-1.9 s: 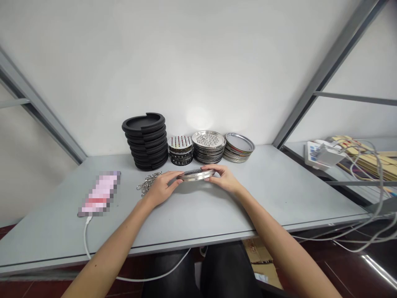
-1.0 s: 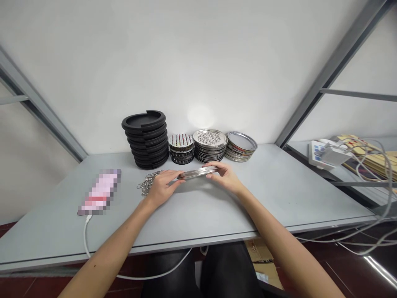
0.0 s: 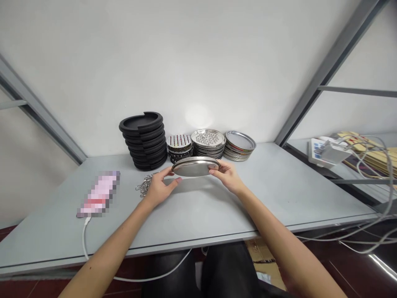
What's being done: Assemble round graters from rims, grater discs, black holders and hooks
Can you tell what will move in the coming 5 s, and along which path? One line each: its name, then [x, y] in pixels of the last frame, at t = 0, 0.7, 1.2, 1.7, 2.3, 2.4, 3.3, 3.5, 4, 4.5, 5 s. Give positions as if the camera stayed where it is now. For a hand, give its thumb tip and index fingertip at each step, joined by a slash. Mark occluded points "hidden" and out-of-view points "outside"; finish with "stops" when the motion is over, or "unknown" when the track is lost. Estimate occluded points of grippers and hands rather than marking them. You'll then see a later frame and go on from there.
round perforated metal grater disc with rim: [195, 167] [190, 168] [196, 174] [186, 167] [194, 172] [194, 176] [191, 180] [194, 181] [198, 180] stops
round black plastic holder: [141, 123] [141, 123] [141, 123] [141, 123] [141, 123] [141, 123] [141, 123] [141, 123] [141, 123] [142, 121] [168, 120]
left hand: [180, 178]/[178, 168] [177, 173]/[176, 169] [183, 180]/[186, 176] [174, 170]/[178, 172] [180, 179]/[180, 168] [182, 184]/[183, 170] [185, 191]/[185, 175] [187, 194]/[190, 176] [164, 149]/[165, 144] [158, 130]/[155, 123] [171, 127]/[172, 119]
right hand: [208, 171]/[206, 167] [201, 174]/[201, 171] [211, 167]/[207, 164] [204, 172]/[201, 175] [206, 175]/[203, 167] [204, 181]/[201, 173] [198, 195]/[192, 183] [198, 185]/[194, 175] [204, 178]/[199, 173] stops

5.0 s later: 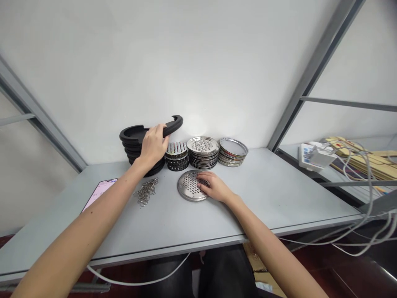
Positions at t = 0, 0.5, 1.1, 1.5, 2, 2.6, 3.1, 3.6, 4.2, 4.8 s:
round perforated metal grater disc with rim: [194, 185] [201, 186] [206, 189] [209, 179] [210, 184] [207, 183] [198, 185] [197, 188] [191, 187] [185, 187]
round black plastic holder: [164, 130] [182, 176] [183, 186] [182, 184] [176, 183] [180, 191] [177, 191] [178, 192] stops
left hand: [167, 136]/[168, 129] [171, 185]/[170, 183] [171, 189]/[172, 184] [179, 199]/[184, 188] [173, 200]/[178, 190] [173, 206]/[182, 204] [177, 209]/[183, 184] [182, 206]/[186, 188] [180, 205]/[180, 182] [176, 205]/[175, 177]
right hand: [198, 184]/[196, 178] [207, 175]/[208, 181] [198, 183]/[192, 183] [195, 189]/[188, 186] [199, 199]/[200, 183] [201, 197]/[196, 189] [198, 208]/[189, 200] [206, 188]/[203, 178] [197, 189]/[196, 176] [195, 190]/[192, 173]

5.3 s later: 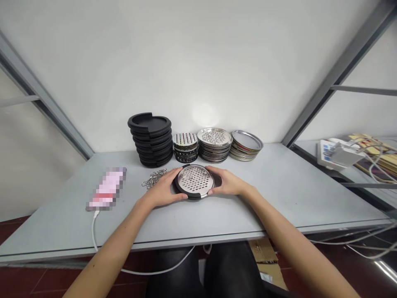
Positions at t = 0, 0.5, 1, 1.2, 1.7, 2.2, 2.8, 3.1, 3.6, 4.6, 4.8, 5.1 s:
round black plastic holder: [192, 182] [193, 183] [193, 183] [193, 183] [192, 183] [192, 183] [192, 182] [192, 182] [193, 180] [207, 178] [207, 185] [201, 189]
left hand: [187, 196]/[183, 167] [187, 196]/[185, 169] [185, 197]/[184, 170] [185, 195]/[183, 170] [186, 195]/[182, 165] [186, 196]/[183, 167] [186, 196]/[183, 169] [187, 204]/[186, 173] [189, 197]/[188, 175] [191, 198]/[186, 163] [193, 208]/[191, 168] [192, 214]/[198, 184]
right hand: [209, 195]/[203, 167] [209, 195]/[204, 167] [209, 197]/[203, 168] [209, 197]/[203, 169] [207, 197]/[202, 170] [208, 197]/[203, 170] [207, 197]/[202, 171] [207, 198]/[202, 171] [209, 198]/[203, 169] [219, 160]/[214, 163] [216, 162]/[211, 164] [207, 175]/[203, 168]

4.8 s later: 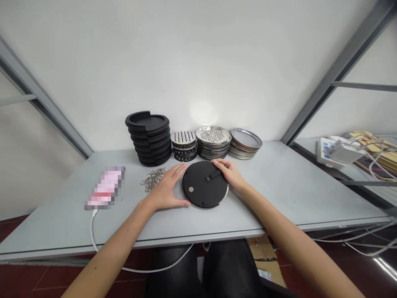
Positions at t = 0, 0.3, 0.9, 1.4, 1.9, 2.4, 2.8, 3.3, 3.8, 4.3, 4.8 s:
round black plastic holder: [205, 184] [198, 187] [197, 178] stops
small metal hook: hidden hidden hidden hidden hidden hidden hidden [170, 170] [192, 166] [203, 167] [205, 170]
left hand: [190, 206]/[189, 166] [190, 213]/[195, 183] [184, 188]/[183, 175] [163, 174]/[165, 164] [158, 175]/[161, 163] [161, 175]/[166, 170] [162, 174]/[168, 170] [167, 165]/[169, 164] [192, 162]/[193, 161] [201, 161]/[203, 161] [203, 163]/[206, 164]
right hand: [213, 161]/[209, 163] [204, 174]/[201, 166] [204, 190]/[199, 172] [203, 193]/[198, 170] stops

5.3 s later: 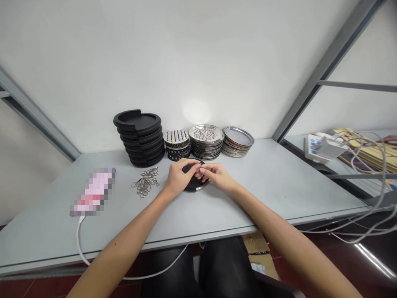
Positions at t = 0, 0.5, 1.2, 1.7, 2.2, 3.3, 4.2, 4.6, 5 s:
round black plastic holder: [193, 175] [193, 175] [192, 177] [191, 182] [193, 185] [195, 186] stops
small metal hook: [201, 167] [211, 164] [209, 162] [207, 161] [204, 165] [203, 163] [213, 158] [211, 157] [208, 162]
left hand: [198, 164]/[200, 163] [196, 173]/[197, 167] [198, 173]/[195, 168] [203, 183]/[195, 174] [194, 177]/[189, 170] [202, 182]/[191, 168] stops
right hand: [200, 169]/[196, 173] [209, 158]/[204, 158] [212, 158]/[213, 156] [208, 163]/[207, 157] [207, 163]/[205, 161] [207, 163]/[205, 161] [212, 156]/[212, 156] [212, 157]/[212, 153] [210, 159]/[206, 157]

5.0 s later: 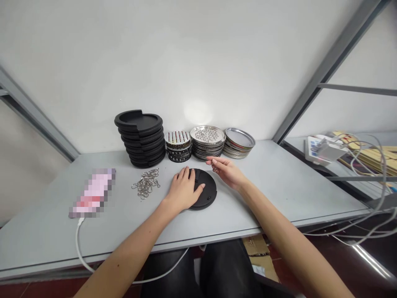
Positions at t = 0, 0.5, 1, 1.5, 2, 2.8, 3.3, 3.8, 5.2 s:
small metal hook: [209, 163] [209, 169] [213, 165] [208, 166] [206, 165] [196, 167] [194, 168] [195, 170] [195, 171]
left hand: [202, 184]/[194, 170] [202, 184]/[195, 170] [203, 191]/[195, 171] [200, 178]/[190, 168] [198, 201]/[192, 171] [193, 173]/[191, 169] [197, 176]/[194, 169] [199, 180]/[195, 169] [191, 173]/[196, 171]
right hand: [212, 160]/[207, 158] [209, 166]/[208, 163] [213, 160]/[211, 160] [208, 165]/[207, 161] [207, 165]/[201, 162] [201, 167]/[195, 166] [201, 170]/[194, 168] [201, 170]/[195, 169] [201, 173]/[196, 175]

